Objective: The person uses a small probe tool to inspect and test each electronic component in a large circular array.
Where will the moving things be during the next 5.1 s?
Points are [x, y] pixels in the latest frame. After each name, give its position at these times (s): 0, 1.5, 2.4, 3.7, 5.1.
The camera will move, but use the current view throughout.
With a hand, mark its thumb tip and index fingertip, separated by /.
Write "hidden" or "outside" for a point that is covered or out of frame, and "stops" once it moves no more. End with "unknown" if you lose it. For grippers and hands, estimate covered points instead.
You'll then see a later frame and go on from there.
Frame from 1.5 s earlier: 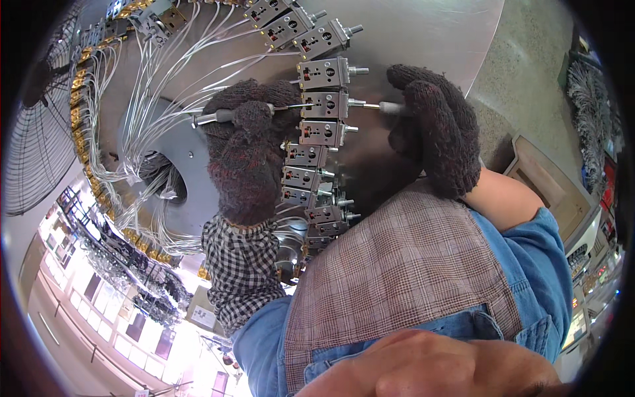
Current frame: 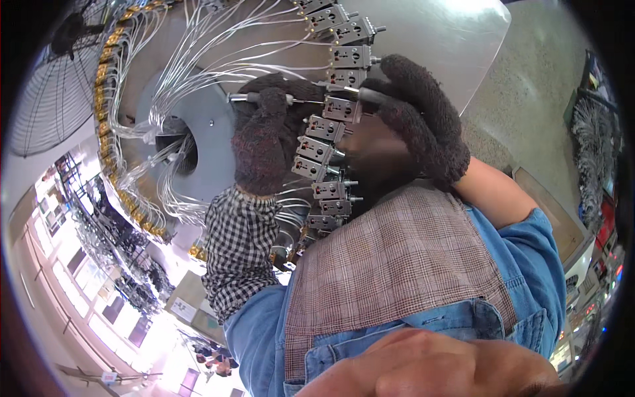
gray-handled screwdriver with metal cap: [270, 98] [186, 206] [172, 74] outside outside
gray-handled probe screwdriver: [371, 96] hidden hidden outside outside
circular array of wired metal components: [218, 124] [203, 135] [187, 58] [186, 39] [186, 39]
left hand: [269, 89]/[281, 76] [192, 170]/[181, 166] [184, 40]/[175, 36] outside outside
right hand: [388, 113]/[382, 64] [339, 5]/outside outside unknown

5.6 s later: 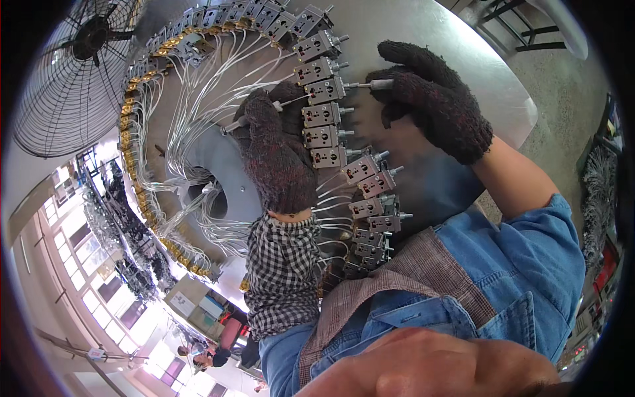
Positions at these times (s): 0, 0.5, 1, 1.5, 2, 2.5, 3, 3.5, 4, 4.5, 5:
gray-handled screwdriver with metal cap: [261, 112] [259, 107] [254, 111] [252, 109] [253, 106] [254, 102] [251, 104] [252, 103] [251, 99] [248, 103] [247, 121]
gray-handled probe screwdriver: [381, 84] [375, 76] [371, 77] [367, 74] [367, 74] [365, 73] [363, 74] [364, 74] [362, 70] [360, 73] [369, 99]
left hand: [250, 104]/[262, 94] [258, 95]/[264, 89] [256, 100]/[259, 91] [251, 102]/[250, 86] [256, 97]/[256, 80] [259, 91]/[255, 77] [253, 95]/[250, 79] [252, 96]/[250, 80] [255, 87]/[256, 72] [247, 92]/[252, 79] [249, 114]/[247, 98]
right hand: [400, 76]/[383, 55] [392, 60]/[375, 56] [388, 58]/[374, 50] [379, 55]/[367, 50] [379, 51]/[366, 55] [377, 51]/[364, 56] [381, 52]/[366, 48] [377, 60]/[366, 46] [378, 51]/[362, 57] [377, 58]/[363, 47] [385, 88]/[376, 71]

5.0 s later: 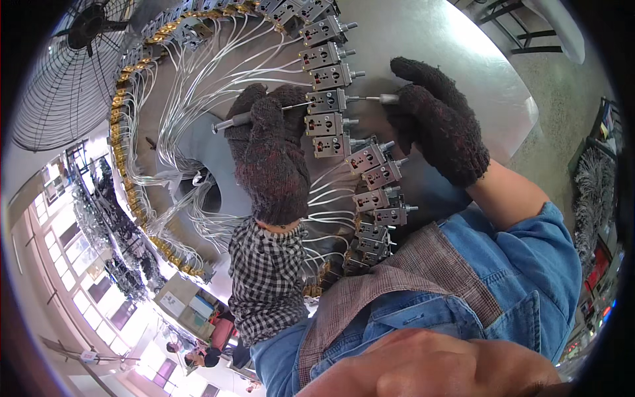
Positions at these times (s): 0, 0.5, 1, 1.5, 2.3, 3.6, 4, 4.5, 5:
gray-handled screwdriver with metal cap: [259, 115] [259, 112] [257, 112] [255, 114] [254, 113] [254, 111] [254, 115] [256, 135] [257, 137]
gray-handled probe screwdriver: [390, 99] [381, 99] [378, 98] [375, 97] [374, 96] [372, 95] [374, 97] [390, 114] [379, 122]
left hand: [264, 108]/[259, 90] [263, 103]/[262, 88] [260, 103]/[261, 88] [257, 106]/[261, 92] [256, 106]/[258, 90] [263, 101]/[261, 88] [259, 105]/[258, 90] [254, 130]/[260, 110] [254, 132]/[259, 110]
right hand: [410, 89]/[396, 71] [399, 96]/[385, 74] [397, 91]/[382, 73] [390, 85]/[376, 87] [397, 80]/[377, 81] [387, 84]/[370, 95] [395, 84]/[377, 80] [410, 110]/[394, 86] [396, 118]/[386, 90]

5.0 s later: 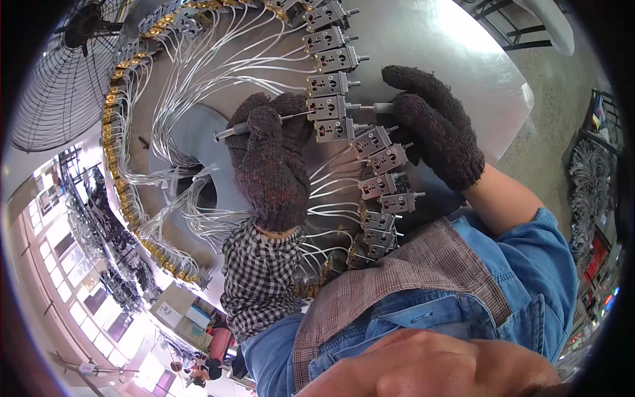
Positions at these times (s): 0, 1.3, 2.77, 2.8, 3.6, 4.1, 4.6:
gray-handled screwdriver with metal cap: [259, 124] [262, 118] [268, 116] [268, 116] [269, 116] stops
gray-handled probe screwdriver: [384, 108] [390, 105] [393, 103] [393, 104] [395, 101] [399, 102] [402, 100]
left hand: [256, 117]/[261, 98] [264, 110]/[267, 93] [267, 108]/[276, 90] [267, 107]/[273, 90] [268, 107]/[275, 88] [270, 107]/[277, 89] [278, 103]/[285, 85]
right hand: [402, 102]/[389, 78] [416, 95]/[401, 73] [419, 94]/[401, 67] [419, 94]/[402, 66] [417, 97]/[405, 63] [420, 99]/[406, 64] [418, 82]/[400, 69]

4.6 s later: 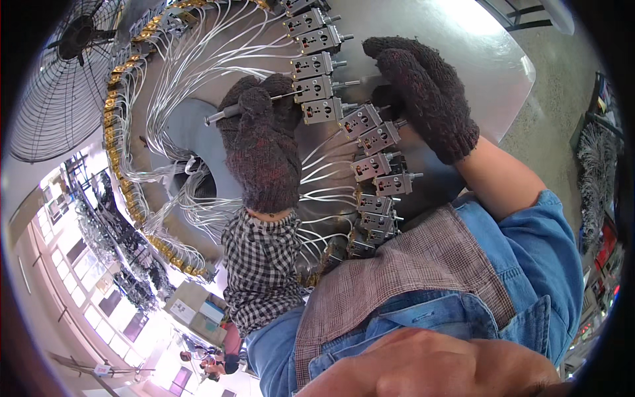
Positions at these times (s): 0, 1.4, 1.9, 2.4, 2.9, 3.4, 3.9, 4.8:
gray-handled screwdriver with metal cap: [249, 106] [286, 126] [274, 122] stops
gray-handled probe screwdriver: [377, 80] [383, 112] [416, 98] [405, 97] [404, 95] stops
left hand: [251, 96]/[260, 78] [277, 121]/[277, 104] [271, 119]/[274, 95] [275, 116]/[272, 93] stops
right hand: [390, 60]/[375, 50] [404, 123]/[400, 71] [440, 94]/[425, 62] [426, 90]/[406, 61] [427, 80]/[405, 62] [420, 81]/[400, 66] [420, 70]/[399, 75] [424, 67]/[399, 59]

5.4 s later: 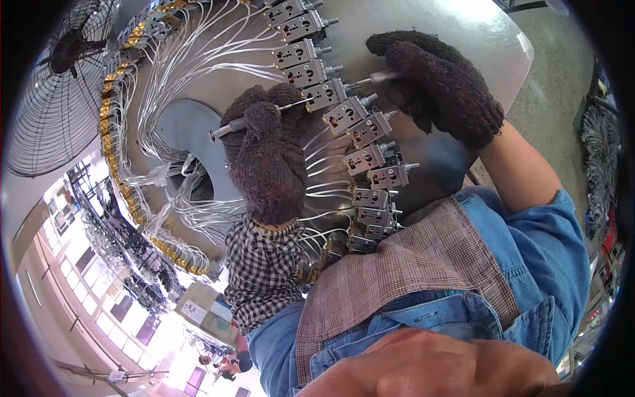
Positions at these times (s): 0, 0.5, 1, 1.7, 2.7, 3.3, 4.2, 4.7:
gray-handled screwdriver with metal cap: [255, 118] [255, 120] [257, 119] [256, 120] [278, 154] [277, 151] [279, 154] [282, 156]
gray-handled probe screwdriver: [382, 76] [382, 77] [383, 77] [381, 79] [392, 88] [398, 80] [389, 84] [387, 82]
left hand: [259, 111]/[257, 91] [258, 112]/[256, 94] [264, 113]/[257, 93] [252, 116]/[257, 93] [280, 146]/[283, 128] [282, 140]/[283, 123] [283, 146]/[280, 127] [290, 149]/[287, 130]
right hand: [404, 52]/[379, 48] [401, 58]/[380, 45] [399, 51]/[382, 61] [400, 61]/[380, 47] [404, 70]/[379, 42] [417, 71]/[390, 52] [401, 53]/[378, 45] [393, 44]/[372, 53]

